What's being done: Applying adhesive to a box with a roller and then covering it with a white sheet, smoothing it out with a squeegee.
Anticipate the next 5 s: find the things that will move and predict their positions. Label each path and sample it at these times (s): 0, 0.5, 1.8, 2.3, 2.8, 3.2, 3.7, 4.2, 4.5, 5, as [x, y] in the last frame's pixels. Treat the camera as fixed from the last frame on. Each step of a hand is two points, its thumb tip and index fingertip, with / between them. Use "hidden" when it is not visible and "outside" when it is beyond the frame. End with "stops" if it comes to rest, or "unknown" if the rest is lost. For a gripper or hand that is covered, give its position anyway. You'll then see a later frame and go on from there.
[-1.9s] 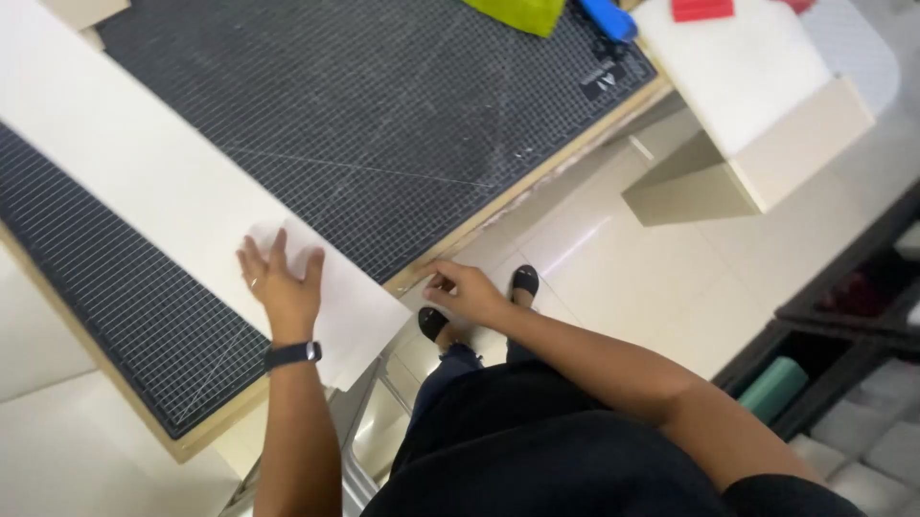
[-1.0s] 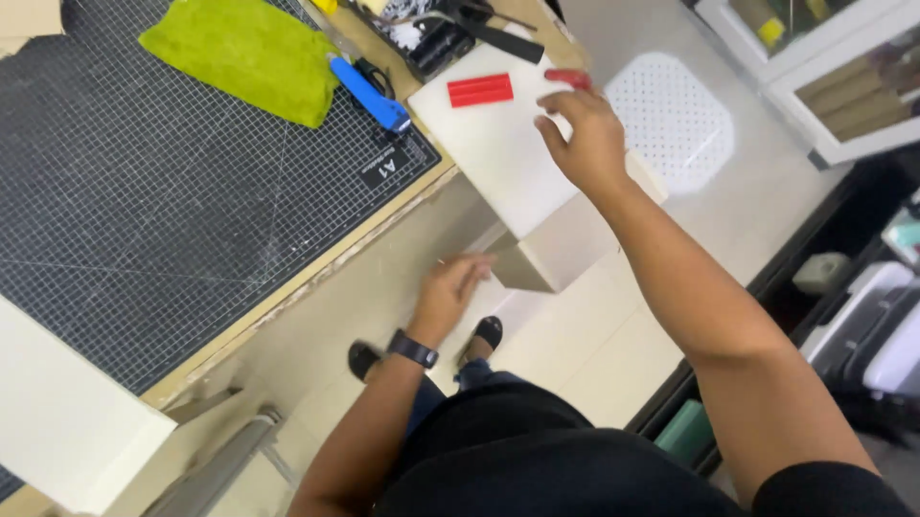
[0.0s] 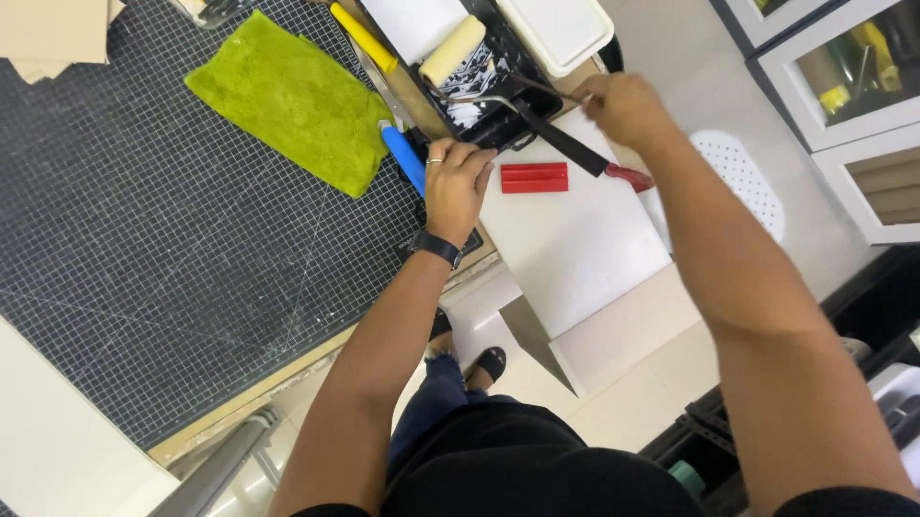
paint roller with black handle: [496, 99] [496, 99] [480, 58] [492, 90] [446, 41] [477, 63] [501, 96] [470, 46] [472, 52] [482, 60]
thin dark brush: [546, 90] [520, 112] [496, 122] stops
left hand: [488, 161]/[494, 149] [483, 161]/[485, 145] [488, 160]/[485, 157] [487, 160]/[485, 158] [486, 161]/[484, 158] [486, 162]/[485, 160] [483, 162]/[480, 152] [478, 165]/[478, 163] stops
right hand: [587, 106]/[574, 102] [555, 88]/[554, 86] [534, 78]/[518, 61] [551, 103]/[523, 97] [492, 74]/[474, 50] [528, 72]/[512, 51] [557, 92]/[531, 86] [512, 62]/[502, 39] [514, 72]/[501, 51] [537, 71]/[516, 54]

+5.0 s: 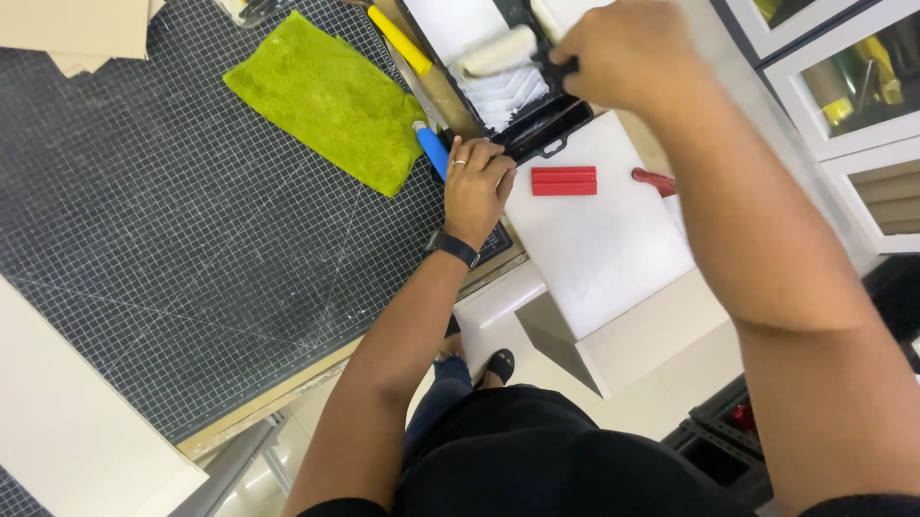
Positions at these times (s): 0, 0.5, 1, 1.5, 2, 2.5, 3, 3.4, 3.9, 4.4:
paint roller with black handle: [520, 66] [518, 76] [512, 63] [533, 92] [522, 69] [526, 84] [668, 238] [768, 347] [761, 338] [880, 322]
beige cardboard box: [647, 335] [647, 335] [647, 335] [647, 335] [647, 335] [647, 335] [647, 335] [666, 350] [686, 355] [660, 328]
left hand: [510, 167]/[511, 169] [507, 170]/[513, 166] [505, 171]/[511, 167] [508, 171]/[513, 164] [505, 175]/[513, 165] [502, 177]/[513, 164] [541, 359]/[521, 308] [613, 392]/[553, 337] [630, 395]/[561, 343] [670, 330]/[686, 268]
right hand: [581, 78]/[558, 61] [571, 89]/[547, 78] [563, 83]/[545, 72] [597, 101]/[583, 120] [578, 93]/[556, 94] [576, 104]/[551, 96] unknown

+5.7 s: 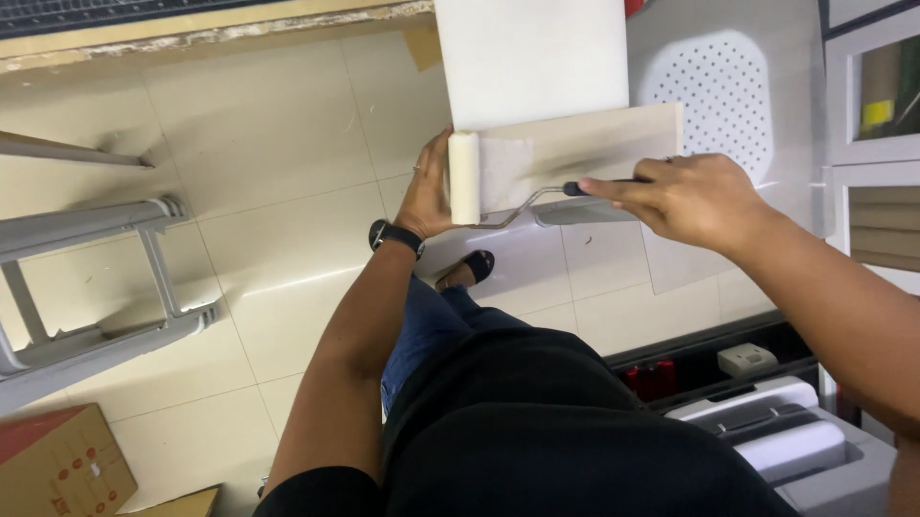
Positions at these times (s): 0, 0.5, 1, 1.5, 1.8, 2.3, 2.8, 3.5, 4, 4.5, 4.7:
paint roller with black handle: [517, 213] [528, 213] [581, 200] [597, 182] [546, 186] [689, 171] [675, 171] [740, 204] [671, 183] [678, 154] [676, 210]
beige cardboard box: [561, 161] [570, 164] [571, 158] [575, 154] [579, 159] [578, 155] [578, 158] [581, 155] [584, 159] [580, 151] [578, 153]
right hand: [633, 202]/[590, 184] [639, 199]/[597, 182] [686, 198]/[644, 176] [701, 175]/[656, 150] [659, 162]/[619, 146] [799, 171]/[762, 147] [780, 175]/[738, 146] [852, 240]/[829, 199] [704, 269]/[713, 239] [698, 249]/[707, 215] [715, 289]/[720, 255]

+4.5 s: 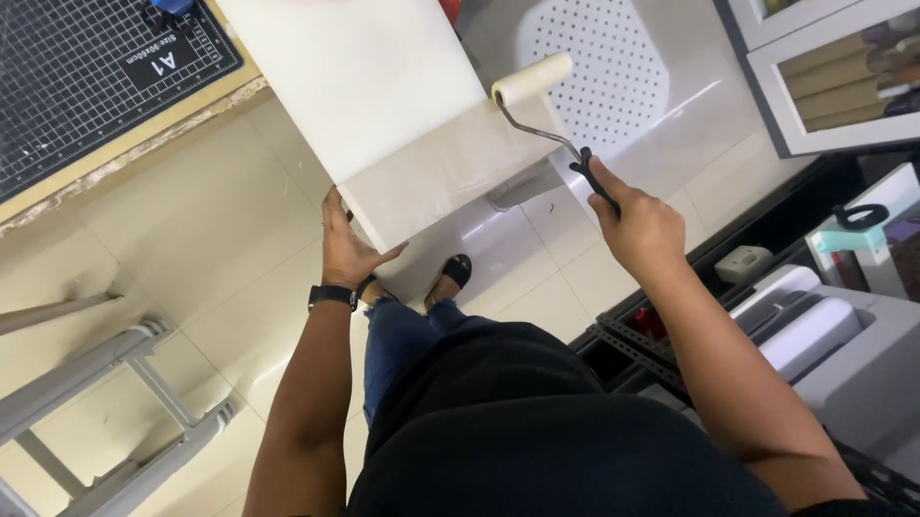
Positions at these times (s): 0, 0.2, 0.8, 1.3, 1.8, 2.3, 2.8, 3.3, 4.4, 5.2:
paint roller with black handle: [543, 134] [562, 184] [542, 134] [566, 193] [600, 207] [473, 235] [451, 240] [565, 174] [536, 151] [579, 126]
right hand: [595, 213]/[593, 178] [623, 245]/[617, 211] [598, 208]/[596, 174] [628, 258]/[623, 225] [692, 220]/[676, 195] [578, 176]/[531, 181] [541, 187]/[509, 194] [661, 151]/[614, 133] [630, 109]/[586, 102] [685, 84]/[649, 73]

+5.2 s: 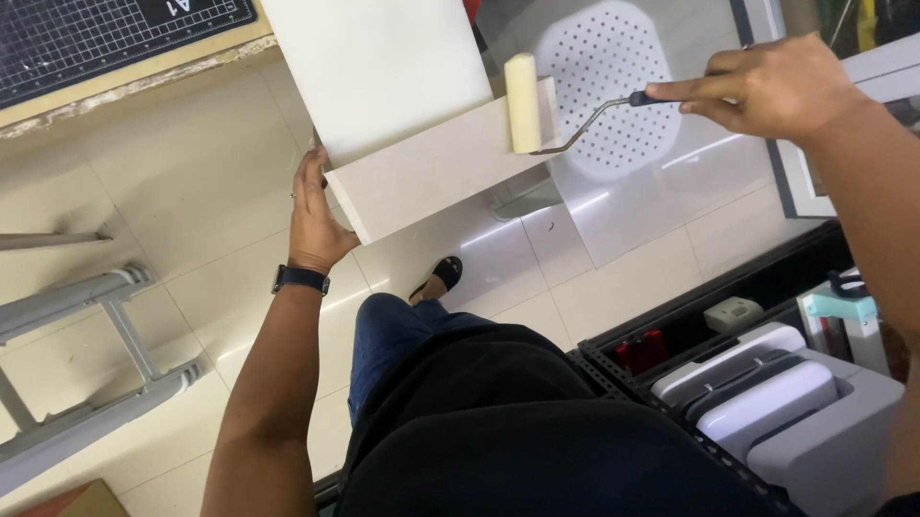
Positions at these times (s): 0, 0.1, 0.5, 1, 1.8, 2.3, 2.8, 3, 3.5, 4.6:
paint roller with black handle: [579, 134] [597, 124] [603, 128] [538, 172] [378, 227] [419, 235] [634, 169] [619, 158] [538, 119] [502, 149]
beige cardboard box: [443, 161] [439, 163] [442, 166] [446, 168] [445, 157] [443, 164] [442, 161] [435, 160] [433, 160] [426, 171]
left hand: [378, 221]/[319, 153] [378, 221]/[318, 153] [376, 227]/[319, 154] [380, 232]/[324, 155] [388, 230]/[324, 155] [380, 229]/[328, 154] [379, 231]/[322, 153] [375, 230]/[319, 152] [373, 233]/[316, 152] [365, 235]/[303, 158]
right hand: [690, 107]/[655, 90] [704, 106]/[669, 85] [712, 107]/[674, 86] [644, 141]/[613, 124] [510, 172]/[472, 169] [541, 192]/[502, 189] [738, 179]/[708, 150] [711, 215]/[710, 175] [595, 193]/[603, 159] [613, 125]/[583, 109]

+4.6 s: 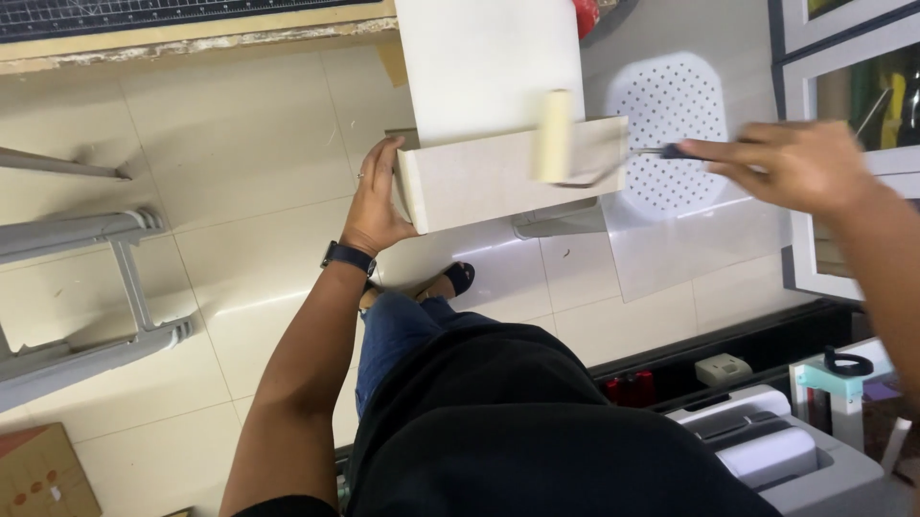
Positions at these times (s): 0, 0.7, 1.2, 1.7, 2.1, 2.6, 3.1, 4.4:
paint roller with black handle: [611, 169] outside outside outside stops
beige cardboard box: [515, 175] [476, 166] stops
long white paper sheet: hidden outside outside outside [38, 34] [79, 51] [116, 144] [507, 321]
left hand: [435, 225]/[400, 138] [433, 236]/[384, 143] [29, 209]/[45, 217] outside outside outside outside [509, 362]/[512, 356]
right hand: [707, 168]/[680, 147] outside outside outside outside outside [122, 257]/[147, 241] [540, 327]/[520, 327]

